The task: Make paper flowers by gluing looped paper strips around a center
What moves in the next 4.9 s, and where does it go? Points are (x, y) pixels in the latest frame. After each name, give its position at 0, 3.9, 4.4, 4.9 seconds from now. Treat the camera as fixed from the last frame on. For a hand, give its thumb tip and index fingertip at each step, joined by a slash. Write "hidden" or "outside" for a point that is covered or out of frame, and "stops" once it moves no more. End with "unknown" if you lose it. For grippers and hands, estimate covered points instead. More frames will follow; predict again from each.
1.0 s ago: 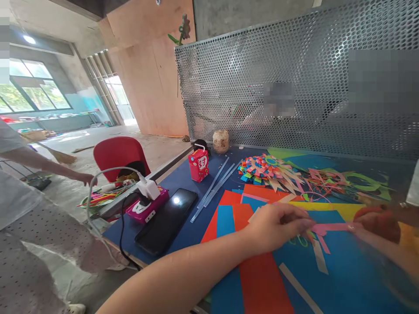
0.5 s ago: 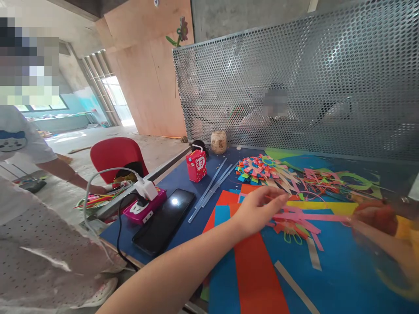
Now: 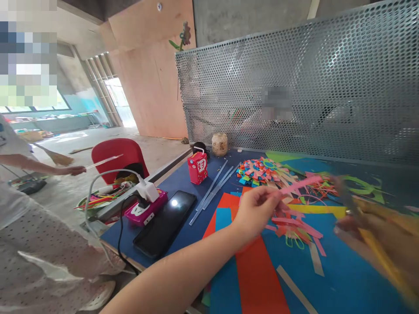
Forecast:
scissors with red and yellow handles: (370, 229) hidden hidden (356, 237)
left hand: (286, 191)/(283, 200) (270, 221)/(281, 212) (274, 228)/(284, 209) (270, 216)/(274, 192)

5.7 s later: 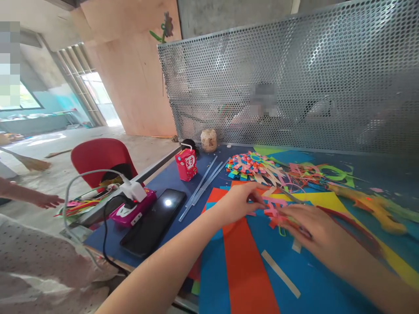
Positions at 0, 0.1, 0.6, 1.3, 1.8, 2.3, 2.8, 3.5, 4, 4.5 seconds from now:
left hand: (263, 208)/(269, 191) (270, 206)/(272, 190) (278, 209)/(280, 193) (259, 201)/(282, 190) (258, 171)/(262, 158) (266, 193)/(267, 183) (249, 195)/(256, 191) (252, 208)/(248, 198) (254, 205)/(260, 197) (266, 206)/(270, 198)
right hand: (285, 223)/(274, 213) (285, 221)/(279, 213) (285, 214)/(279, 216) (299, 200)/(287, 190) (301, 202)/(292, 197) (294, 210)/(281, 204) (295, 212)/(280, 203) (293, 209)/(285, 199) (289, 212)/(278, 201) (296, 204)/(289, 205)

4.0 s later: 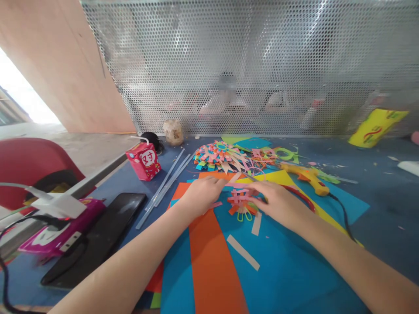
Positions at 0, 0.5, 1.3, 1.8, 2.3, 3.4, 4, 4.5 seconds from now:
pink paper flower with green center: (242, 206) (242, 206) (242, 206) (242, 206) (242, 206) (237, 212) (232, 208) (235, 215)
left hand: (220, 194)/(226, 186) (230, 194)/(233, 185) (214, 197)/(220, 192) (239, 206)/(249, 190) (229, 196)/(238, 183) (238, 226)/(247, 193) (237, 220)/(244, 199) (238, 227)/(252, 202)
right hand: (250, 196)/(241, 187) (255, 187)/(250, 189) (267, 152)/(262, 150) (252, 197)/(248, 197) (254, 201)/(243, 197) (249, 206)/(238, 202) (258, 196)/(243, 189) (251, 206)/(245, 202)

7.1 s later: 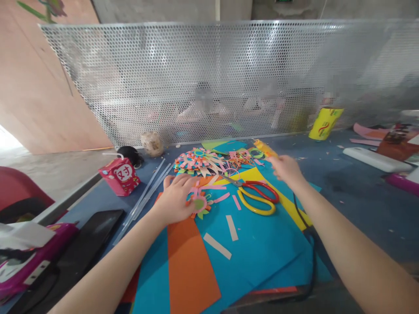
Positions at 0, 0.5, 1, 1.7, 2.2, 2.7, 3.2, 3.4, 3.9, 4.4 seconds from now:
yellow hot glue gun: (268, 153) (282, 145) (262, 151) (229, 168) (226, 170) (223, 173) (221, 176) (219, 181) stops
pink paper flower with green center: (199, 203) hidden hidden (191, 209) stops
short pink paper strip: hidden hidden hidden (214, 179) (210, 171) (212, 175) (211, 176) (208, 169) (213, 176) (213, 176)
left hand: (195, 198)/(202, 180) (226, 195)/(228, 183) (222, 196)/(226, 186) (220, 181)/(208, 166) (211, 176)/(210, 164) (212, 178)/(215, 172) (210, 177)/(213, 175) (207, 173)/(207, 171) (215, 180)/(215, 176) (215, 181)/(215, 177)
right hand: (268, 157)/(270, 165) (270, 156)/(285, 150) (256, 163)/(270, 153) (236, 182)/(245, 169) (238, 185)/(242, 169) (238, 188)/(239, 170) (237, 191)/(236, 171) (238, 197)/(236, 177) stops

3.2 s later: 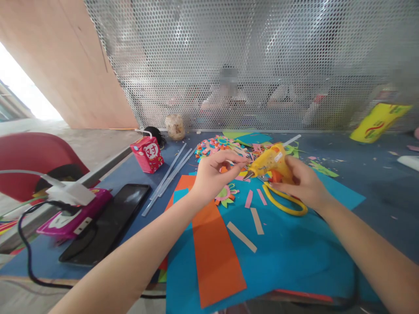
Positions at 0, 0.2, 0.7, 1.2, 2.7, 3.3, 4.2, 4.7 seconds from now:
yellow hot glue gun: (272, 161) (268, 167) (267, 167) (266, 168) (271, 157) (271, 157) (273, 164) (270, 168)
short pink paper strip: (245, 163) (240, 155) (248, 163) (246, 164) (241, 165) (242, 164) (240, 161) (247, 162)
left hand: (244, 164)/(247, 162) (239, 159)/(238, 157) (250, 168)/(250, 163) (248, 169)/(247, 165) (245, 168)/(248, 165) (246, 167)/(250, 168) (239, 161)/(241, 162) (251, 163)/(249, 165)

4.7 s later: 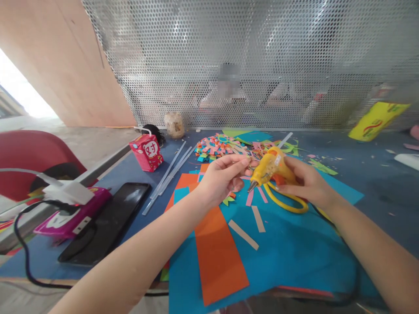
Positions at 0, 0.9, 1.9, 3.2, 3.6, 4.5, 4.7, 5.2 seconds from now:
yellow hot glue gun: (271, 166) (347, 123) (358, 119) (360, 118) (357, 118) (352, 120) stops
short pink paper strip: (249, 160) (272, 142) hidden hidden hidden hidden hidden hidden
left hand: (253, 161)/(251, 163) (274, 147)/(271, 147) (255, 158)/(258, 162) (251, 158)/(254, 161) (263, 141)/(265, 139) unknown
right hand: (273, 186)/(268, 163) (327, 137)/(339, 140) (339, 133)/(351, 135) (339, 134)/(351, 134) (339, 133)/(351, 134) (336, 135)/(348, 136) (337, 133)/(350, 135) (340, 133)/(348, 134)

